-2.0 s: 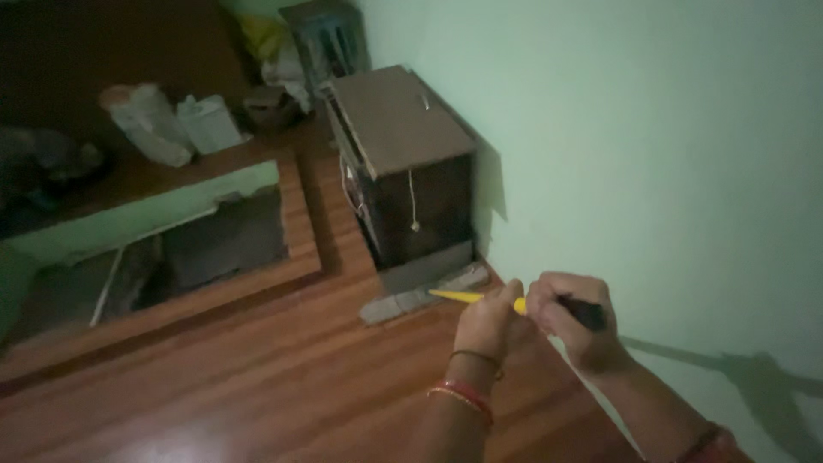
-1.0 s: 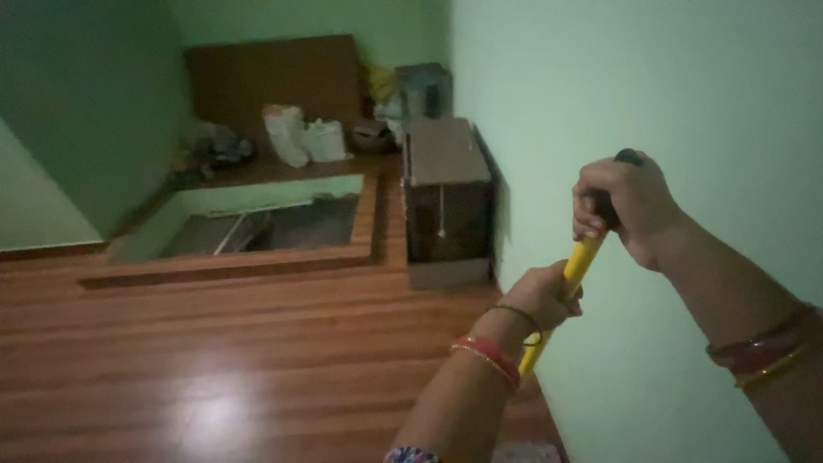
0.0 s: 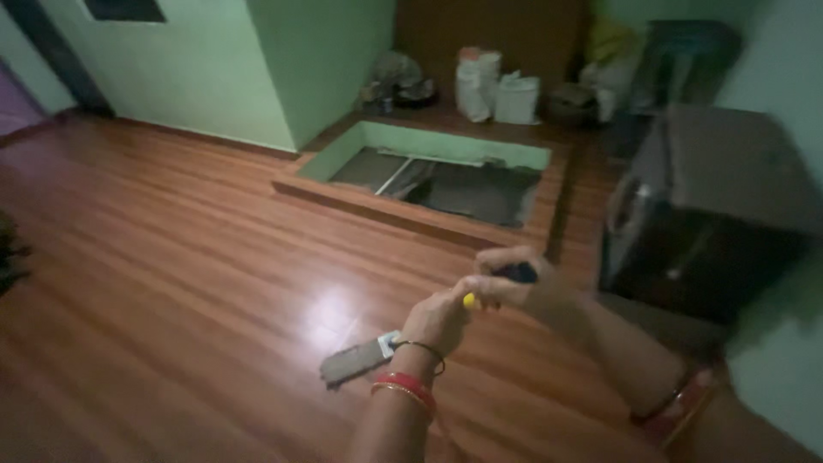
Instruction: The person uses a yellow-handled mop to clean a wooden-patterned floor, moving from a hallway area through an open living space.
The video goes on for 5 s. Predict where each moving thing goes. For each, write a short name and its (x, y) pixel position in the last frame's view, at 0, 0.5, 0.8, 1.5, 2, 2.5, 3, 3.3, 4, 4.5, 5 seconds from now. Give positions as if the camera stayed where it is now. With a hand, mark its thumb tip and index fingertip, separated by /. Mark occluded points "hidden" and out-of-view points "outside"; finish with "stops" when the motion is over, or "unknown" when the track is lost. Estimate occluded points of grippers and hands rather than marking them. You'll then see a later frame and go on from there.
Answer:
yellow-handled flat mop: (435, 322) (386, 268) (382, 239) (426, 255) (404, 254) (319, 216) (256, 201) (226, 195) (238, 203) (259, 199) (197, 193)
left hand: (464, 305)/(476, 288) (402, 275)/(408, 260) (396, 247)/(400, 233) (429, 239)/(421, 223) (403, 247)/(396, 224) (335, 215)/(329, 199) (285, 208)/(290, 201) (261, 201)/(260, 199) (267, 196)/(261, 193) (271, 189)/(258, 160) (215, 196)/(206, 169)
right hand: (470, 282)/(481, 298) (401, 255)/(411, 262) (402, 209)/(411, 216) (434, 189)/(447, 200) (402, 169)/(421, 183) (329, 159)/(341, 164) (288, 177)/(296, 181) (256, 181)/(263, 186) (245, 170)/(251, 175) (218, 99)/(237, 108) (168, 97)/(182, 121)

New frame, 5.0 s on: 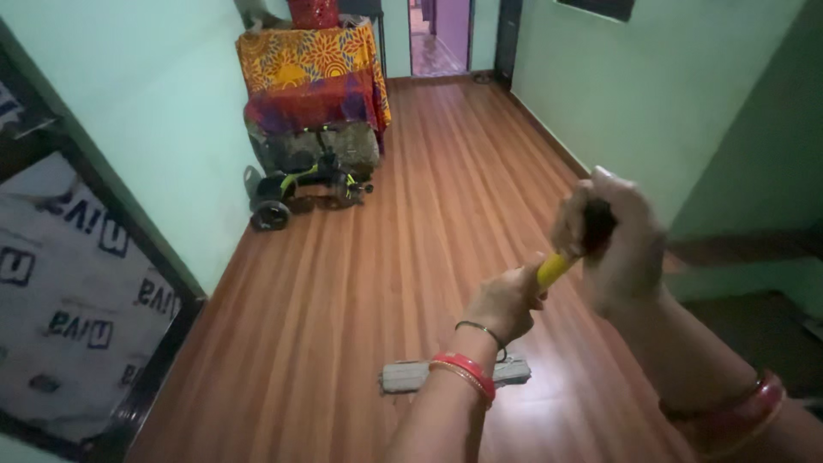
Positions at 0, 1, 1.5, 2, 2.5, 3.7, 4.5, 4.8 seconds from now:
yellow-handled flat mop: (504, 315) (462, 179) (433, 154) (408, 141) (411, 180) (342, 169) (338, 194) (351, 216)
left hand: (524, 299)/(544, 260) (481, 182)/(489, 152) (453, 160)/(461, 147) (432, 158)/(434, 151) (450, 183)/(451, 179) (381, 187)/(380, 164) (372, 202)/(375, 208) (399, 218)/(401, 202)
right hand: (606, 172)/(590, 227) (502, 75)/(500, 100) (470, 79)/(465, 101) (427, 112)/(424, 131) (448, 120)/(441, 145) (370, 93)/(364, 119) (350, 176)/(348, 191) (391, 134)/(383, 158)

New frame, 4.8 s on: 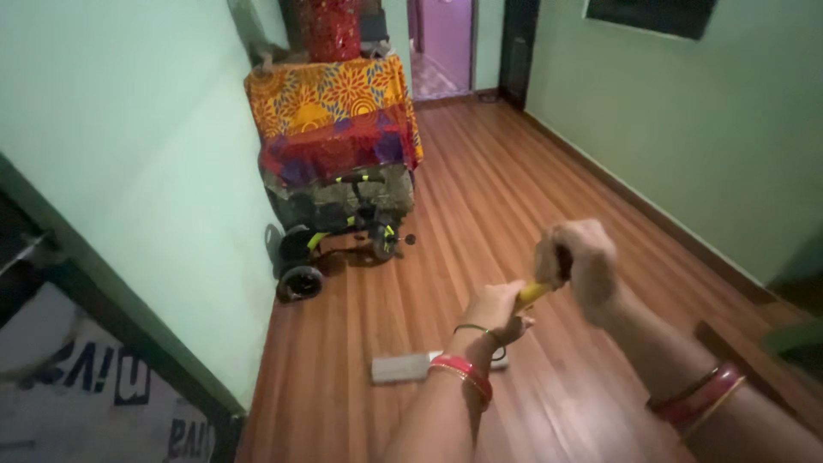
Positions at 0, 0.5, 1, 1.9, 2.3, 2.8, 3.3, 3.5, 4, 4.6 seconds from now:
yellow-handled flat mop: (486, 328) (552, 363) (501, 255) (490, 166) (484, 139) (471, 119) (467, 116) (469, 116) (505, 111) (485, 89)
left hand: (531, 315)/(529, 294) (585, 323)/(587, 278) (536, 262)/(540, 250) (522, 179)/(522, 181) (514, 148)/(514, 150) (498, 141)/(495, 143) (495, 138)/(491, 139) (497, 135)/(494, 137) (537, 108)/(533, 101) (501, 86)/(507, 69)
right hand: (561, 233)/(556, 266) (655, 155)/(661, 197) (553, 218)/(544, 243) (519, 155)/(517, 168) (511, 123)/(510, 134) (490, 114)/(490, 122) (486, 110)/(487, 117) (490, 110)/(490, 118) (537, 56)/(536, 68) (508, 22)/(509, 35)

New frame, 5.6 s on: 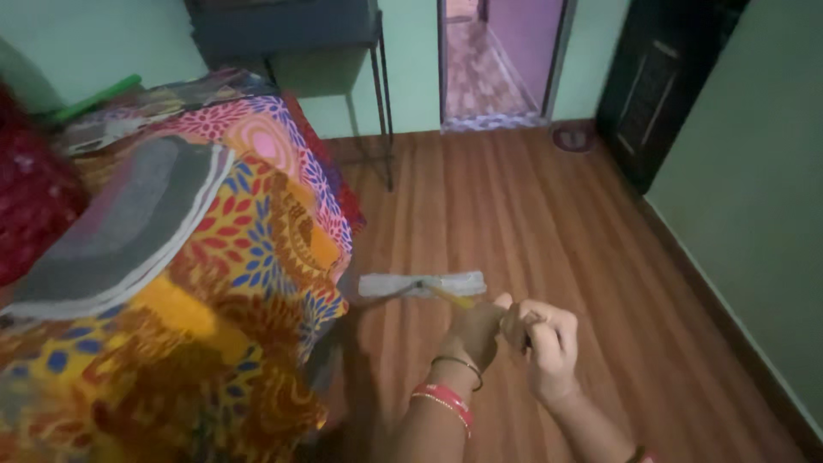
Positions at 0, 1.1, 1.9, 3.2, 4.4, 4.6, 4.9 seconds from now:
yellow-handled flat mop: (458, 300) (478, 376) (613, 349) (589, 408) hidden hidden hidden
left hand: (504, 317)/(506, 320) (535, 362)/(551, 317) (654, 314)/(673, 276) (669, 424)/(668, 374) unknown
right hand: (531, 319)/(523, 344) (579, 313)/(575, 351) (752, 236)/(759, 264) (746, 359)/(727, 395) unknown

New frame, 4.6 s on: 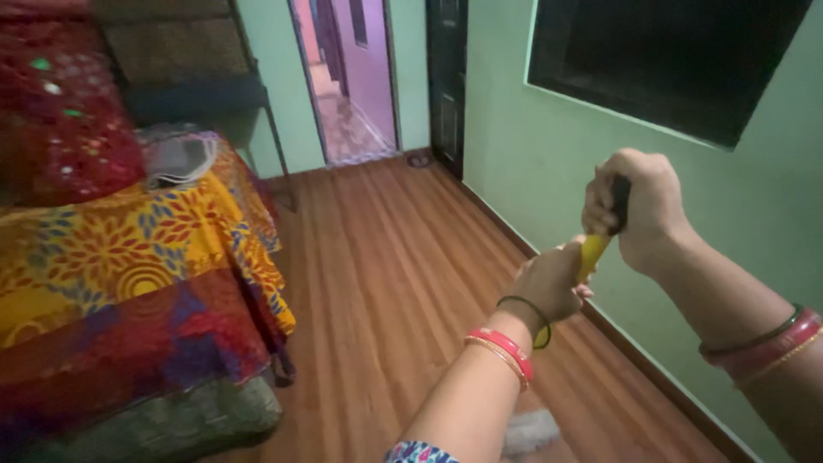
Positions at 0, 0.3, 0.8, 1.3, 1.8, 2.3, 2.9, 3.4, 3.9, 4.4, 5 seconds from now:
yellow-handled flat mop: (543, 334) (506, 267) (465, 200) (462, 166) (451, 132) (444, 116) (456, 142) (489, 163) (519, 197) (569, 252) (704, 342)
left hand: (584, 288)/(587, 253) (542, 248)/(543, 222) (491, 215)/(499, 205) (487, 181)/(492, 171) (477, 136)/(480, 128) (466, 116)/(469, 103) (483, 142)/(481, 144) (517, 165)/(511, 169) (554, 191)/(548, 195) (615, 236)/(601, 236) (751, 314)/(765, 285)
right hand: (606, 174)/(619, 198) (549, 177)/(549, 201) (501, 182)/(501, 196) (496, 144)/(496, 157) (482, 94)/(481, 107) (471, 60)/(474, 73) (477, 104)/(479, 114) (507, 123)/(512, 137) (545, 139)/(551, 156) (603, 188)/(611, 207) outside

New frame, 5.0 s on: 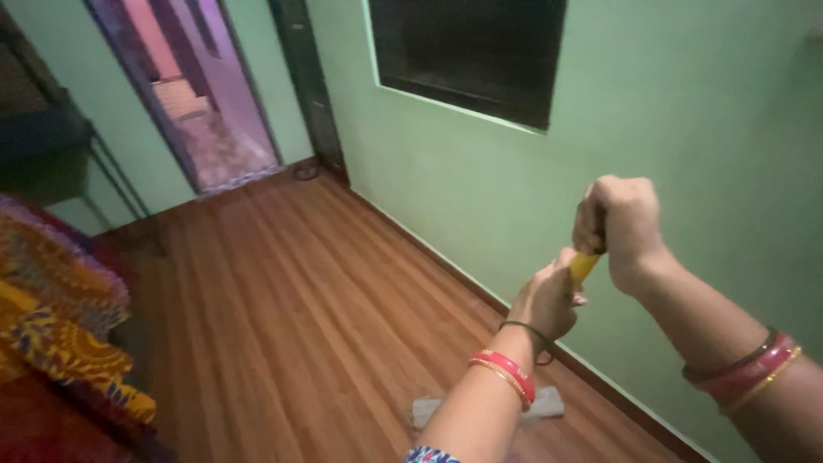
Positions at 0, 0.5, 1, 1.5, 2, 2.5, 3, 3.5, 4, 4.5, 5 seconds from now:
yellow-handled flat mop: (534, 334) (549, 312) (527, 304) (502, 342) outside (542, 417) (593, 369) (578, 403) outside outside outside
left hand: (569, 293)/(573, 267) (585, 309)/(603, 277) (593, 318)/(599, 312) (587, 356)/(579, 353) outside (685, 454)/(682, 447) (675, 439)/(684, 437) (654, 452)/(664, 446) outside outside outside
right hand: (595, 198)/(599, 219) (613, 230)/(603, 257) (577, 247)/(571, 272) (548, 286)/(536, 316) (623, 357)/(615, 411) (629, 364)/(638, 393) (664, 390)/(660, 424) (578, 398)/(595, 426) outside unknown

